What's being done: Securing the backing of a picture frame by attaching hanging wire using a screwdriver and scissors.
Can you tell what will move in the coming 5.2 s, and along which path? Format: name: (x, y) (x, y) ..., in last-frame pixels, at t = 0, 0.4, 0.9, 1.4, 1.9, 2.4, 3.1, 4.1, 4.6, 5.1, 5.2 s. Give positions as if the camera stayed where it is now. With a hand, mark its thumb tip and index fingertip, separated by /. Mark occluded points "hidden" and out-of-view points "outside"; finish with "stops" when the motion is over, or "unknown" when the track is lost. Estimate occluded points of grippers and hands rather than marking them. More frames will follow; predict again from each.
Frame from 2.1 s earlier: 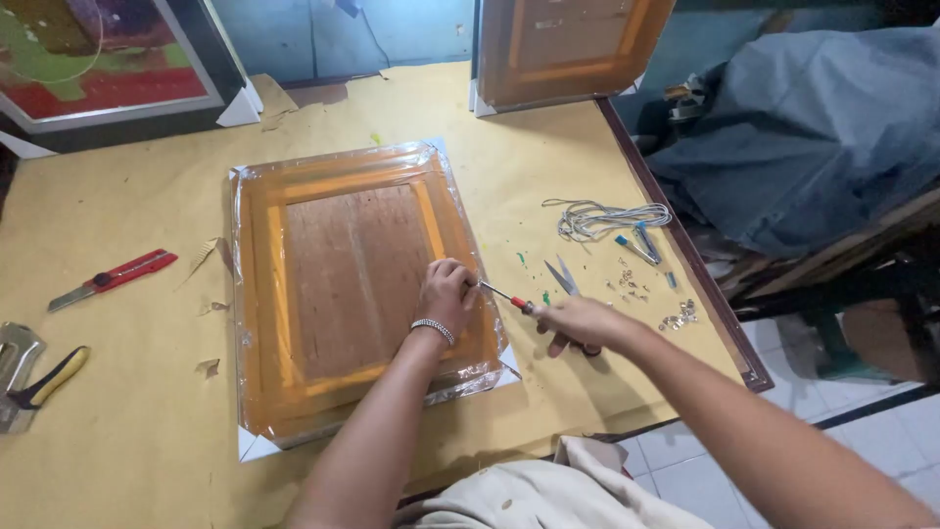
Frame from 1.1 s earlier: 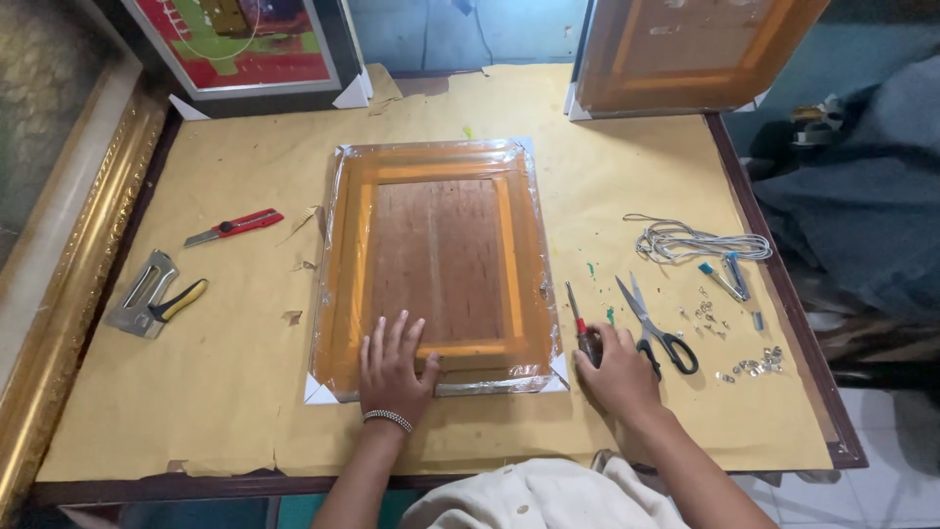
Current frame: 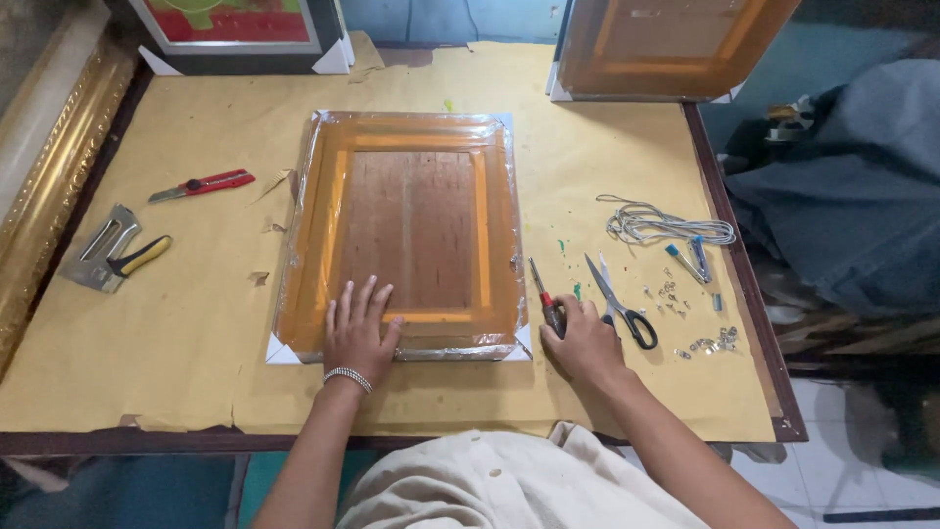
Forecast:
left hand: (398, 322)/(390, 290) (408, 323)/(392, 286) (409, 322)/(393, 285) (430, 303)/(422, 272) (621, 369)/(624, 336) (730, 368)/(737, 348) (693, 380)/(680, 375) (691, 334)/(696, 321) (682, 349)/(695, 334) (681, 359)/(673, 357) (681, 361)/(671, 356)
right hand: (547, 325)/(557, 305) (548, 318)/(558, 291) (546, 315)/(557, 283) (555, 307)/(571, 284) (640, 370)/(638, 364) (773, 264)/(746, 259) (724, 361)/(716, 362) (699, 358)/(694, 350) (700, 354)/(698, 349) (705, 347)/(705, 341) (705, 347)/(709, 344)

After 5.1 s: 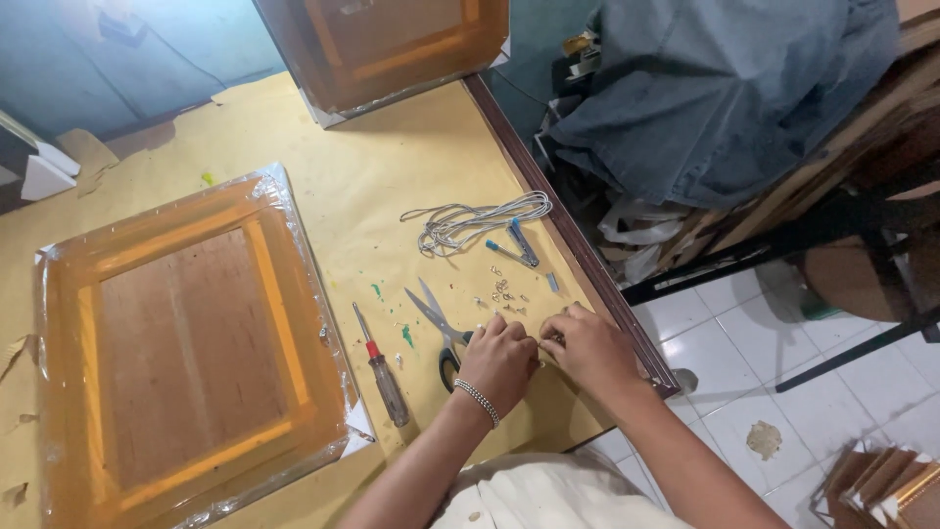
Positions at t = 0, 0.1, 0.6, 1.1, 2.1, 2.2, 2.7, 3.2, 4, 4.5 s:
small metal hanger clip: hidden hidden hidden (538, 336) (541, 327) (534, 322) stops
left hand: (537, 361)/(529, 361) (537, 362)/(528, 359) (533, 369)/(533, 357) (535, 349)/(537, 346) (537, 331)/(532, 336) (526, 327)/(523, 333) (526, 327)/(522, 323) (530, 329)/(527, 324) (527, 324)/(526, 319) (531, 320)/(531, 316)
right hand: (544, 346)/(544, 338) (543, 347)/(546, 341) (549, 336)/(540, 323) (546, 333)/(536, 322) (548, 332)/(550, 321) (558, 326)/(555, 308) (549, 321)/(551, 317) (538, 323)/(535, 307) (536, 325)/(539, 304) (541, 319)/(533, 313)

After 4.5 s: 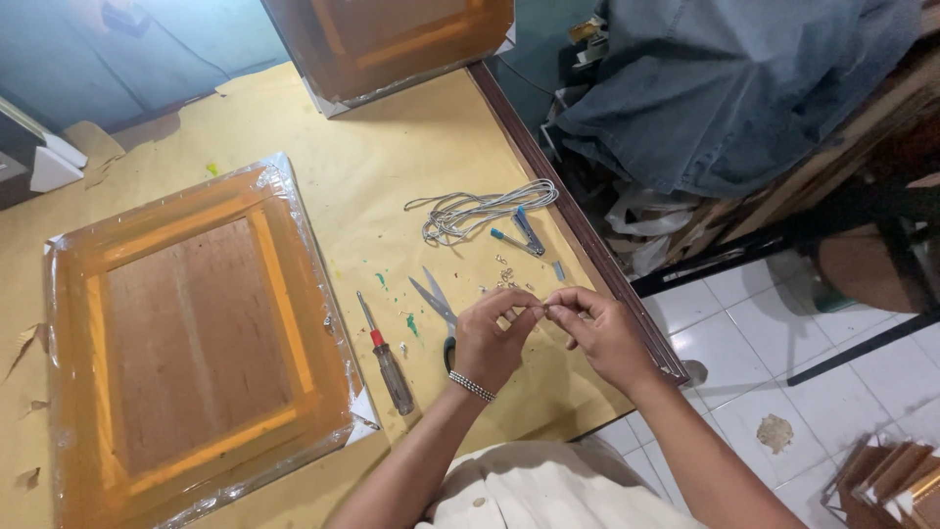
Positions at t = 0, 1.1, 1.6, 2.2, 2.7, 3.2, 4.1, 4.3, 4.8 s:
small metal hanger clip: (545, 306) (484, 297) (479, 293) (480, 288) (482, 284) (477, 292) (366, 364) (352, 372) (373, 374)
small metal hanger ring: hidden hidden hidden hidden hidden (489, 285) (378, 360) (356, 372) (376, 376)
left hand: (538, 310)/(539, 306) (480, 308)/(480, 306) (471, 304)/(475, 300) (474, 298)/(475, 293) (475, 295)/(476, 290) (468, 300)/(472, 296) (349, 375)/(359, 372) (346, 383)/(352, 378) (366, 384)/(372, 377)
right hand: (549, 309)/(541, 303) (521, 281)/(510, 278) (504, 270)/(497, 272) (504, 273)/(500, 278) (501, 276)/(498, 279) (505, 287)/(491, 284) (378, 366)/(380, 350) (353, 388)/(358, 362) (373, 384)/(386, 367)

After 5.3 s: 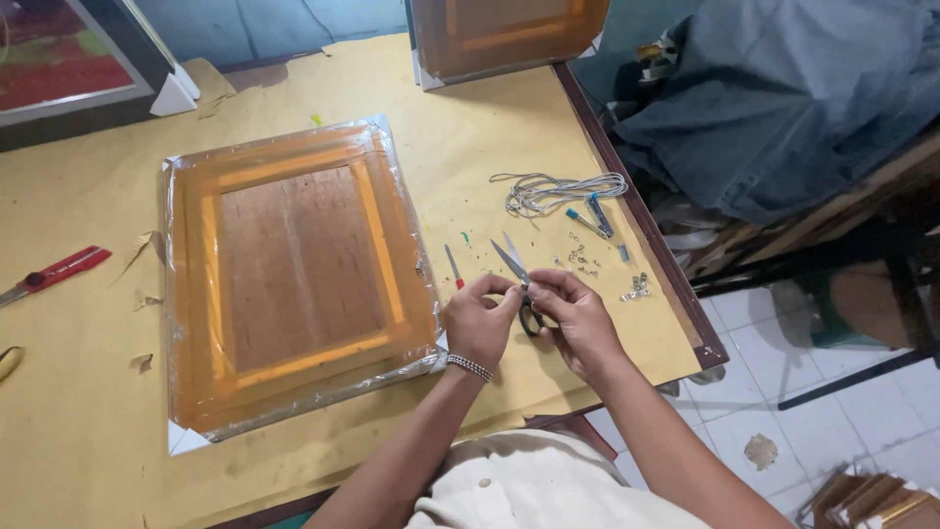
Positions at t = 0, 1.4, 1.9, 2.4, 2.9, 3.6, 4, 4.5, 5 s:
small metal hanger clip: (523, 287) (483, 304) (510, 303) (503, 299) (505, 302) (507, 283) stops
small metal hanger ring: (529, 287) (485, 306) (514, 303) (505, 301) (509, 303) (580, 258) hidden hidden hidden
left hand: (513, 294)/(516, 289) (474, 306)/(477, 306) (499, 303)/(502, 307) (491, 300)/(496, 303) (500, 302)/(505, 301) (502, 288)/(498, 287) (499, 285)/(496, 285) (501, 278)/(498, 277) (500, 287)/(498, 285)
right hand: (527, 290)/(532, 278) (490, 311)/(485, 299) (520, 310)/(522, 292) (508, 306)/(509, 300) (507, 309)/(510, 297) (586, 264)/(580, 258) (584, 241)/(579, 242) (581, 247)/(586, 251) (579, 248)/(585, 252)

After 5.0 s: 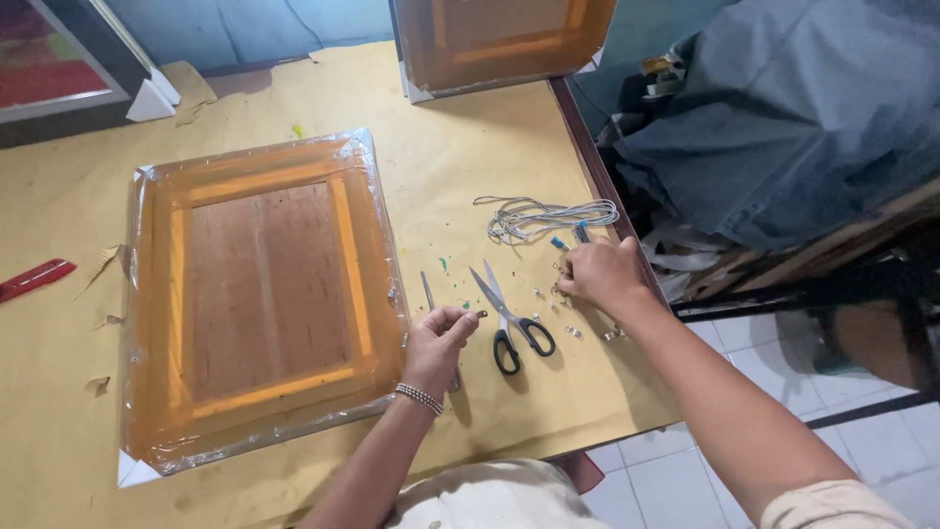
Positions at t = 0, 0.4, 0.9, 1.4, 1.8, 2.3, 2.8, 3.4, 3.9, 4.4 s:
small metal hanger clip: (482, 313) (456, 320) (441, 331) (451, 331) (445, 325) (436, 333) (454, 346) (446, 351) (455, 332) (465, 321)
small metal hanger ring: hidden (530, 285) (441, 338) (451, 334) (445, 328) (434, 336) (456, 348) (458, 351) (463, 332) (471, 320)
left hand: (475, 318)/(474, 316) (449, 326)/(450, 324) (428, 337)/(432, 336) (443, 336)/(447, 336) (440, 328)/(442, 331) (429, 336)/(437, 337) (445, 343)/(451, 345) (439, 367)/(432, 347) (439, 335)/(443, 334) (457, 331)/(460, 317)
right hand: (564, 277)/(571, 280) (523, 293)/(528, 304) (446, 348)/(444, 329) (458, 347)/(456, 328) (450, 343)/(449, 322) (427, 348)/(431, 327) (455, 351)/(453, 336) (459, 355)/(460, 351) (466, 341)/(469, 336) (474, 325)/(470, 330)

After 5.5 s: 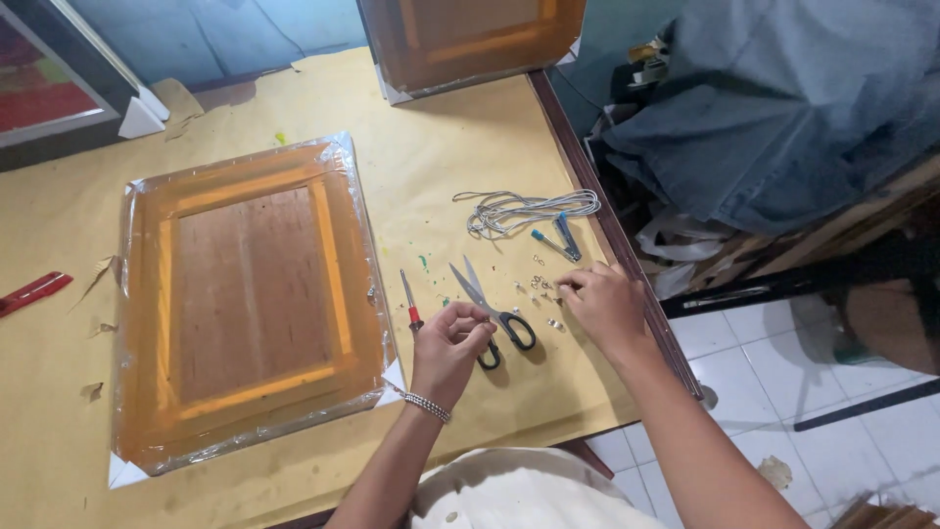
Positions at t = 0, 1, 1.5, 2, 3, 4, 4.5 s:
small metal hanger clip: (492, 322) (478, 323) (442, 340) (423, 328) (353, 319) (320, 331) (339, 343)
small metal hanger ring: hidden (481, 325) (442, 342) (427, 329) (359, 318) (328, 331) (349, 341)
left hand: (491, 331)/(487, 320) (477, 332)/(474, 320) (443, 351)/(441, 338) (423, 338)/(418, 324) (354, 331)/(346, 328) (310, 343)/(307, 338) (329, 354)/(323, 358)
right hand: (562, 287)/(560, 283) (486, 338)/(491, 333) (442, 348)/(446, 346) (431, 332)/(431, 331) (358, 319)/(362, 323) (336, 335)/(335, 327) (354, 339)/(356, 346)

